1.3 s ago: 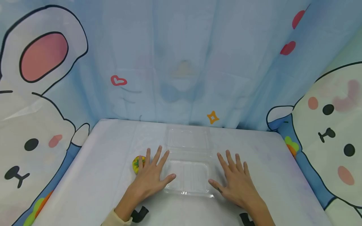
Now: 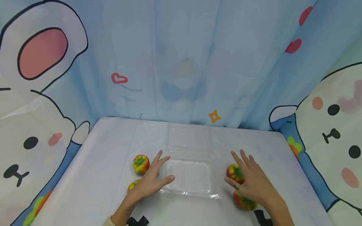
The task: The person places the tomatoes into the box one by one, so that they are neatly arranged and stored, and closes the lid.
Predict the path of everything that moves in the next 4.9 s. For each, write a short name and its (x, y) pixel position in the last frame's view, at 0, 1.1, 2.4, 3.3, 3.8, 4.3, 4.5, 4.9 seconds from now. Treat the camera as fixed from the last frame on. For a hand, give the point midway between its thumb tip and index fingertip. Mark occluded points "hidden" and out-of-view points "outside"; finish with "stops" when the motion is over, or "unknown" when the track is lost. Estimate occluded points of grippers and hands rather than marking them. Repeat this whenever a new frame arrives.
small red-yellow tomato: (236, 174) (236, 174) (237, 173) (238, 172) (238, 170) (231, 165) (226, 165) (220, 164)
left hand: (184, 164) (184, 173) stops
right hand: (236, 164) (241, 169) (242, 171) (244, 170) (245, 168) (237, 162) (233, 160) (227, 161)

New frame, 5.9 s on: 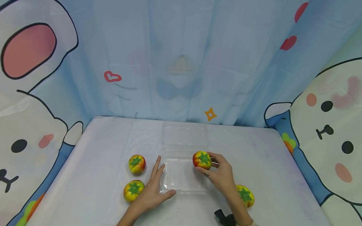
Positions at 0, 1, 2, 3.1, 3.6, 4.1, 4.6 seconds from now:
right hand: (212, 158) (206, 162) (210, 162) (254, 182) (254, 187) (250, 189) (249, 190)

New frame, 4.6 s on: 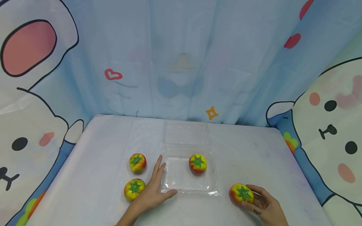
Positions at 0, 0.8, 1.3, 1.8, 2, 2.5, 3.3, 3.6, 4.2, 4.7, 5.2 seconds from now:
large red-yellow tomato: (242, 195) (240, 188) (230, 182) (217, 178) (214, 177) (210, 177) (203, 180) stops
right hand: (250, 190) (249, 183) (239, 177) (227, 172) (224, 173) (219, 174) (212, 178) stops

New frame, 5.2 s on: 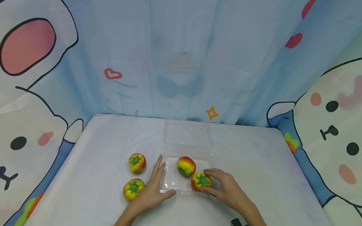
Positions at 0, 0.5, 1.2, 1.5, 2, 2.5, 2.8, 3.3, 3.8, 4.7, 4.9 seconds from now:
small red-yellow tomato: (186, 166) (186, 166) (186, 166) (186, 166) (186, 166) (179, 177) (177, 176) (193, 162) (198, 161) (202, 164) (203, 164)
right hand: (210, 179) (211, 178) (212, 175) (208, 173) (190, 173) (183, 175) (182, 174) (198, 159) (207, 159) (212, 161) (214, 162)

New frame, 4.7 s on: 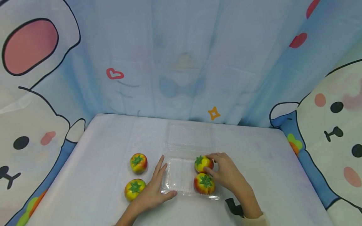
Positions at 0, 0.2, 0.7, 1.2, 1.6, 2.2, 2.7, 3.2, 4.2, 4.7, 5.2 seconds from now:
right hand: (214, 162) (216, 163) (217, 165) (221, 164) (220, 174) (218, 174) stops

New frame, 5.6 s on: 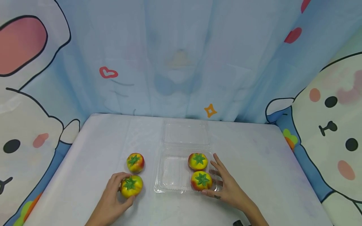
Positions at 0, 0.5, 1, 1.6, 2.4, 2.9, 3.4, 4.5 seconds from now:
large yellow tomato: (132, 186) (133, 183) (136, 182) (143, 181) (159, 176) (167, 175) (173, 176) (178, 179)
left hand: (146, 184) (147, 180) (150, 180) (156, 179) (171, 175) (179, 173) (184, 174) (190, 177)

